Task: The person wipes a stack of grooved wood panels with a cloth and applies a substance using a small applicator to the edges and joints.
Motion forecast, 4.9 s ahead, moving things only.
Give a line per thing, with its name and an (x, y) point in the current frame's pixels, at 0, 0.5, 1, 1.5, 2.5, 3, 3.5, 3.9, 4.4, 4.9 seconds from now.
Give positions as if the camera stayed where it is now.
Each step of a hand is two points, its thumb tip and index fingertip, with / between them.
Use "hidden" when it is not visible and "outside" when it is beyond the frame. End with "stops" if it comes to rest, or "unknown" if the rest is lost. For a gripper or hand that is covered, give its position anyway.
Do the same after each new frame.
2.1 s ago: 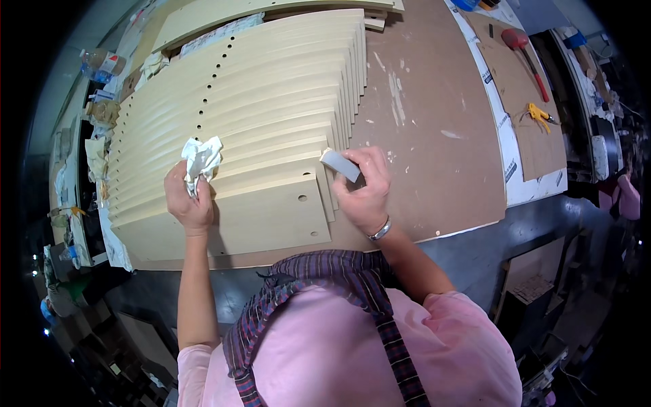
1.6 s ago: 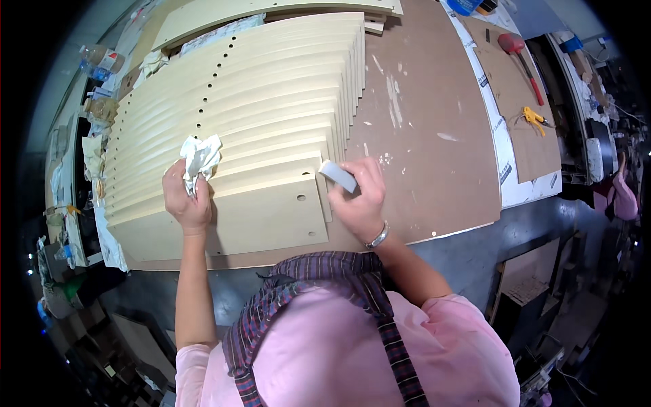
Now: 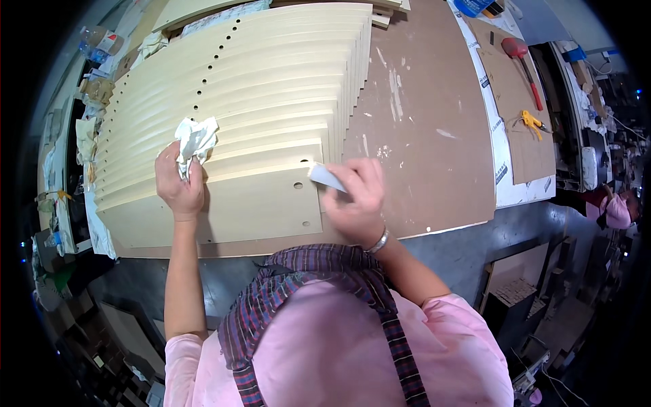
small gray applicator block: (327, 177) (322, 170) (322, 169) (352, 134) (352, 110) (352, 114) (353, 121) (353, 120) (348, 109) (355, 116)
right hand: (336, 189)/(331, 167) (334, 183)/(324, 161) (342, 178)/(331, 158) (355, 145)/(356, 125) (353, 118)/(355, 99) (355, 123)/(355, 105) (359, 126)/(355, 112) (360, 125)/(354, 110) (358, 119)/(355, 102) (359, 125)/(358, 107)

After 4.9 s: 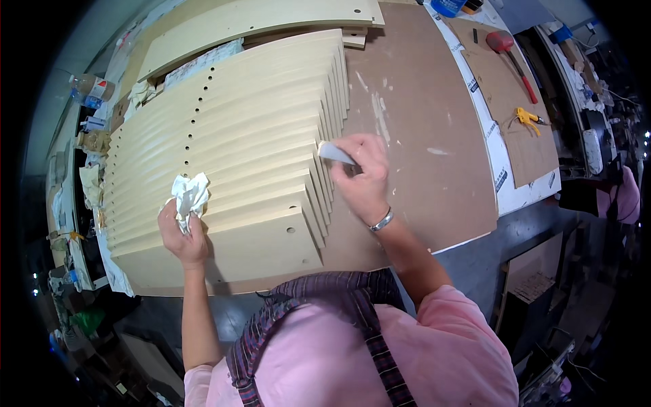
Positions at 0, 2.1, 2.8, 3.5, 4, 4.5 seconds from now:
small gray applicator block: (336, 154) (334, 111) (341, 116) (339, 94) (335, 85) (333, 90)
right hand: (342, 162)/(336, 145) (340, 119)/(337, 102) (344, 124)/(339, 108) (345, 103)/(340, 88) (345, 92)/(334, 82) (342, 97)/(335, 82)

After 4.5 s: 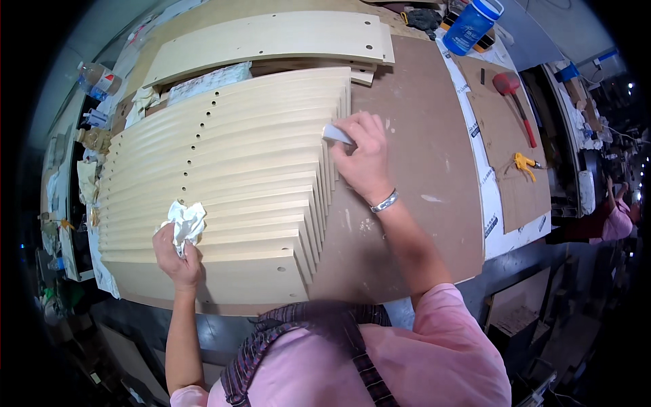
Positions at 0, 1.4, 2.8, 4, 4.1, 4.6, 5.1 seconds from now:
small gray applicator block: (337, 134) (333, 133) (343, 136) (348, 173) (339, 170) (349, 124) (347, 139)
right hand: (345, 142)/(340, 127) (343, 136)/(338, 126) (344, 140)/(346, 127) (342, 175)/(345, 163) (338, 176)/(342, 163) (345, 130)/(352, 117) (350, 137)/(348, 127)

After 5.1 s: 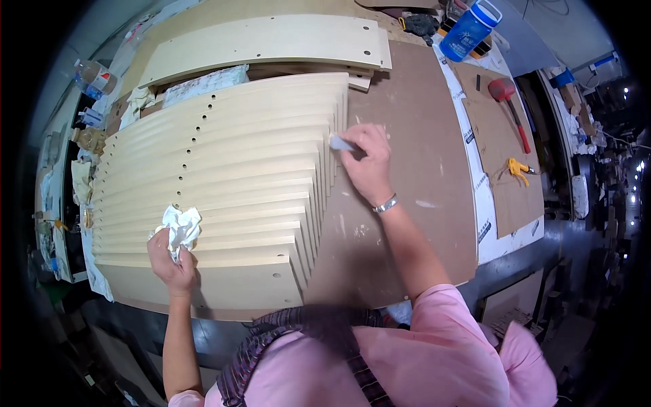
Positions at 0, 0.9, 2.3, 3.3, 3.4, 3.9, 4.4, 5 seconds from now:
crumpled white cloth: (181, 227) (181, 227) (180, 228) (179, 227) (179, 228) (180, 228) (180, 228) (167, 232)
small gray applicator block: (342, 144) (349, 122) (344, 121) (339, 121) (350, 114) (349, 117) (353, 128) (367, 125)
right hand: (344, 143)/(342, 133) (345, 127)/(347, 116) (344, 122)/(349, 113) (348, 125)/(347, 114) (350, 122)/(350, 111) (348, 122)/(352, 108) (345, 131)/(352, 120) (362, 131)/(372, 120)

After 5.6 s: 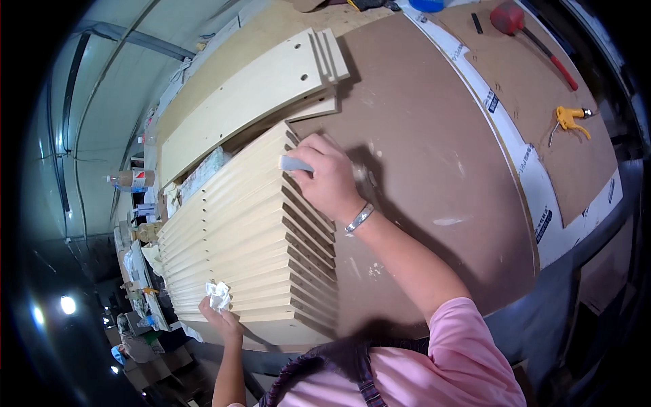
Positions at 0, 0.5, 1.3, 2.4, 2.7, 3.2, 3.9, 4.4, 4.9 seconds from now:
small gray applicator block: (295, 164) (308, 156) (311, 144) (311, 129) (308, 132) (310, 116) (318, 179) (308, 183) (301, 174)
right hand: (303, 164)/(296, 152) (310, 162)/(302, 150) (321, 149)/(314, 134) (318, 132)/(315, 118) (317, 132)/(315, 118) (319, 122)/(315, 107) (323, 183)/(320, 168) (317, 185)/(309, 173) (315, 177)/(307, 165)

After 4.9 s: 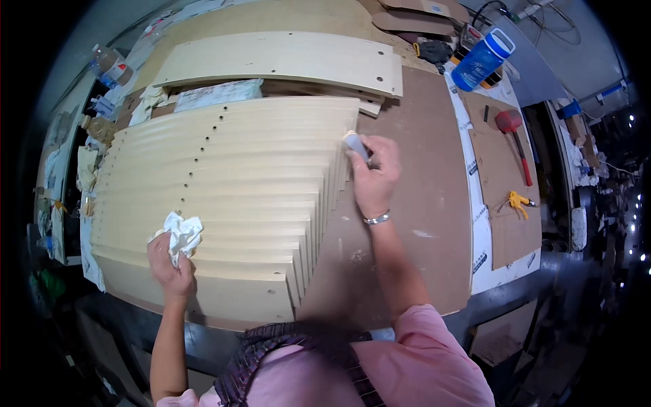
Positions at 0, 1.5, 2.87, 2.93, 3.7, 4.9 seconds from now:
crumpled white cloth: (182, 234) (143, 241) (193, 221) (214, 225) (361, 200) (371, 144)
small gray applicator block: (356, 147) (123, 269) (92, 254) (92, 254) (92, 254) hidden
left hand: (181, 255)/(170, 234) (127, 276)/(117, 259) (122, 246)/(116, 231) (133, 250)/(128, 235) (160, 248)/(157, 231) (158, 253)/(155, 234)
right hand: (356, 155)/(363, 142) (133, 279)/(136, 259) (197, 217)/(199, 186) (218, 217)/(221, 188) (367, 185)/(376, 173) (379, 127)/(386, 116)

